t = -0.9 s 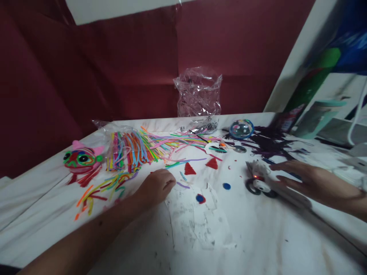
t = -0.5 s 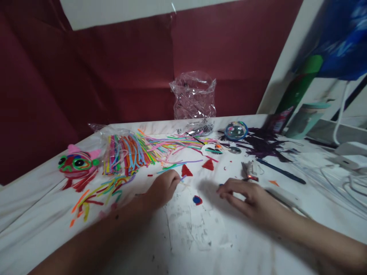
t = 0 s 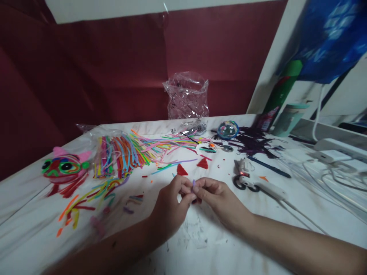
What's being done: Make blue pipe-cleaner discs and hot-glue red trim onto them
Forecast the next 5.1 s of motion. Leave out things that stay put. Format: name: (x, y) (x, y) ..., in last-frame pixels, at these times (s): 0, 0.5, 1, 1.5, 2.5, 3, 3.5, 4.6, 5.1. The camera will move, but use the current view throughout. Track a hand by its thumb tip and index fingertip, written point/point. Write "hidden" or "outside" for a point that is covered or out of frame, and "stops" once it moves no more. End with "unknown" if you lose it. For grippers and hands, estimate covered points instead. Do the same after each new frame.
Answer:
short purple pipe-cleaner piece: (194, 185) (198, 186) (199, 193) (201, 197) (200, 196) (201, 197) (200, 196) (200, 199) (200, 199)
left hand: (190, 195)/(190, 191) (196, 195)/(196, 203) (196, 205)/(196, 207) (194, 207)/(193, 218) (195, 189)/(197, 192) (199, 207)/(201, 216) (186, 205)/(186, 214) (188, 209)/(190, 214) (195, 220)/(199, 221)
right hand: (192, 187)/(194, 194) (198, 184)/(201, 194) (200, 187)/(203, 200) (196, 203)/(207, 210) (202, 195)/(206, 204) (205, 196)/(209, 205) (204, 196)/(210, 205) (201, 202)/(196, 201) (201, 202)/(197, 201)

